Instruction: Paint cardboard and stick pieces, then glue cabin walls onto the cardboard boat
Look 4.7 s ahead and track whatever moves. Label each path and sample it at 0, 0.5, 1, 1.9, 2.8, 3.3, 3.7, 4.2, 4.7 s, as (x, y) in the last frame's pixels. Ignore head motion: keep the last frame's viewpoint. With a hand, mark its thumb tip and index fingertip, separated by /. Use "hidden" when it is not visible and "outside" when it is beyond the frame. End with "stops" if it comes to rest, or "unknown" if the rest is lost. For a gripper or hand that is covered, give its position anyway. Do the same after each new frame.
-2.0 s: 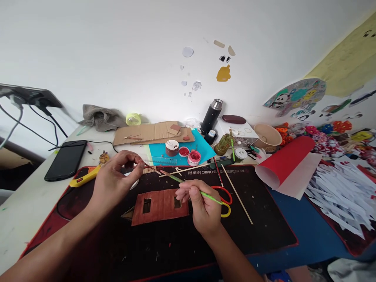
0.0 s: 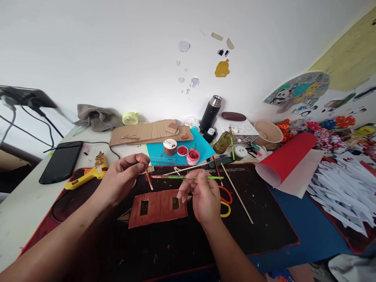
green paintbrush: (187, 177) (187, 179) (182, 195) (171, 205) (181, 198) (188, 183) (187, 187) (185, 201) (182, 201)
short red-painted stick: (149, 177) (148, 174) (150, 167) (148, 168) (143, 164) (149, 168) (144, 159) (144, 159) (146, 161)
left hand: (148, 163)/(145, 166) (147, 157)/(142, 161) (148, 157)/(146, 160) (145, 157)/(143, 161) (141, 154)/(138, 157) (148, 158)/(145, 160) (138, 151)/(136, 154) (140, 150)/(138, 155) (141, 153)/(139, 157)
right hand: (203, 171)/(188, 178) (205, 168)/(191, 179) (179, 193)/(166, 194) (166, 211)/(155, 208) (183, 197)/(170, 201) (198, 179)/(183, 183) (201, 185)/(186, 189) (185, 204)/(171, 202) (181, 205)/(168, 203)

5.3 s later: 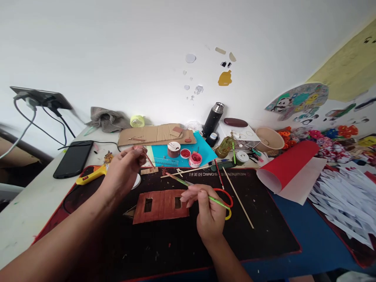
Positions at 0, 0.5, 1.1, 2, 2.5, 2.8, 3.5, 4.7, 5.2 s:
green paintbrush: (197, 190) (194, 188) (190, 184) (194, 186) (198, 181) (197, 182) (193, 183) (227, 152) (229, 139)
short red-painted stick: (150, 161) (143, 165) (155, 165) (141, 129) (147, 131) (149, 132) (155, 134) stops
left hand: (146, 150)/(142, 154) (145, 154)/(143, 159) (155, 154)/(151, 159) (142, 129)/(142, 130) (160, 133)/(158, 136) (160, 131)/(158, 133) (133, 138)/(129, 144) (152, 145)/(152, 145) unknown
right hand: (202, 189)/(188, 189) (201, 184)/(187, 187) (210, 176)/(197, 183) (209, 179)/(196, 185) (211, 175)/(198, 182) (208, 174)/(196, 182) (206, 176)/(193, 183) (224, 149)/(215, 145) (230, 148)/(223, 144)

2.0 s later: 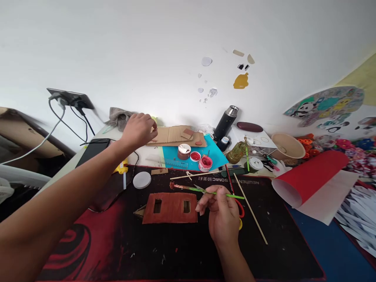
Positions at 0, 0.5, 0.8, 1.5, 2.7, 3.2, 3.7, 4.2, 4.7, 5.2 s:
green paintbrush: (206, 191) (209, 187) (209, 187) (204, 188) (242, 158) (243, 145) (240, 152) stops
short red-painted stick: (154, 130) (159, 132) (161, 133) (167, 135) stops
left hand: (155, 130)/(155, 131) (171, 134)/(169, 137) (171, 133)/(169, 134) (146, 138)/(142, 144) (164, 146)/(163, 145) unknown
right hand: (222, 186)/(207, 191) (224, 181)/(209, 187) (221, 181)/(207, 187) (218, 182)/(205, 189) (239, 155)/(229, 150) (243, 154)/(236, 149) (245, 157)/(235, 153) (246, 156)/(234, 150) (226, 169)/(218, 165) (208, 209)/(204, 201)

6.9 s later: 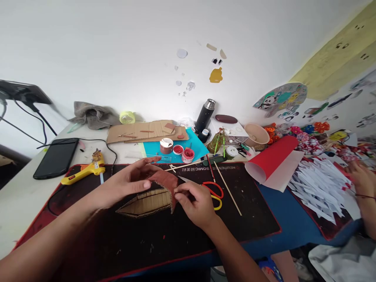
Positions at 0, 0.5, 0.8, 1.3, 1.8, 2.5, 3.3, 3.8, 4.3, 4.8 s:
red-brown cardboard cabin piece with two windows: (164, 181) (162, 206) (170, 189) (173, 178) (174, 177) (171, 189) (173, 179) (174, 190) (173, 197) (174, 193)
left hand: (154, 181)/(163, 160) (145, 214)/(167, 183) (158, 187)/(168, 154) (170, 184)/(174, 183) (169, 189)/(171, 188) (163, 188)/(162, 195) (170, 180)/(172, 175) (170, 189)/(177, 183) (165, 198)/(175, 195) (171, 194)/(177, 190)
right hand: (175, 192)/(174, 194) (175, 194)/(173, 198) (183, 184)/(184, 191) (184, 178)/(184, 186) (180, 185)/(175, 188) (193, 184)/(179, 184) (192, 181)/(181, 180) (183, 191)/(180, 190) (182, 197)/(174, 195) (185, 192)/(180, 190)

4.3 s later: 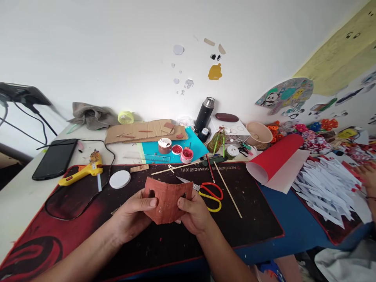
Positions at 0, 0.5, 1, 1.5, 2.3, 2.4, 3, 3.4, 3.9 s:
left hand: (158, 202)/(170, 197) (165, 197)/(173, 192) (164, 193)/(170, 189) (163, 195)/(171, 191) (166, 200)/(169, 201) (164, 198)/(165, 202) (157, 200)/(165, 202) (163, 198)/(169, 194) (158, 197)/(165, 195)
right hand: (177, 200)/(170, 198) (181, 195)/(176, 192) (181, 195)/(177, 195) (180, 198)/(172, 191) (180, 199)/(176, 198) (180, 199)/(176, 198) (178, 199)/(175, 200) (183, 199)/(176, 195) (188, 186)/(182, 192)

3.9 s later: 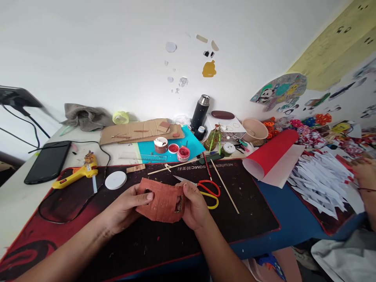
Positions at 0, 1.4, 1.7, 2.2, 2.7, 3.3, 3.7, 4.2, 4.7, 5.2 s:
red-brown cardboard cabin piece with two windows: (162, 201) (148, 177) (137, 164) (147, 181) (139, 171) (136, 168) (133, 165) (156, 176) (154, 180) (167, 162)
cardboard boat hull: (133, 211) (133, 211) (133, 211) (133, 211) (131, 210) (141, 187) (121, 185) stops
scissors with red and yellow handles: (203, 190) (203, 190) (198, 189) (204, 188) (204, 188) (204, 188) (199, 188) (197, 196) stops
left hand: (153, 196)/(162, 194) (130, 169)/(130, 171) (118, 161)/(122, 160) (136, 178)/(139, 172) (124, 171)/(126, 168) (120, 168)/(120, 166) (112, 165)/(115, 166) (139, 172)/(142, 171) (139, 175)/(142, 173) (116, 171)/(135, 163)
right hand: (184, 184)/(178, 191) (185, 180)/(175, 184) (183, 192)/(182, 197) (171, 211)/(176, 182) (157, 206)/(163, 180) (163, 190)/(171, 173) (188, 181)/(188, 181) (195, 180)/(194, 182) (169, 183)/(167, 166) (172, 167)/(171, 175)

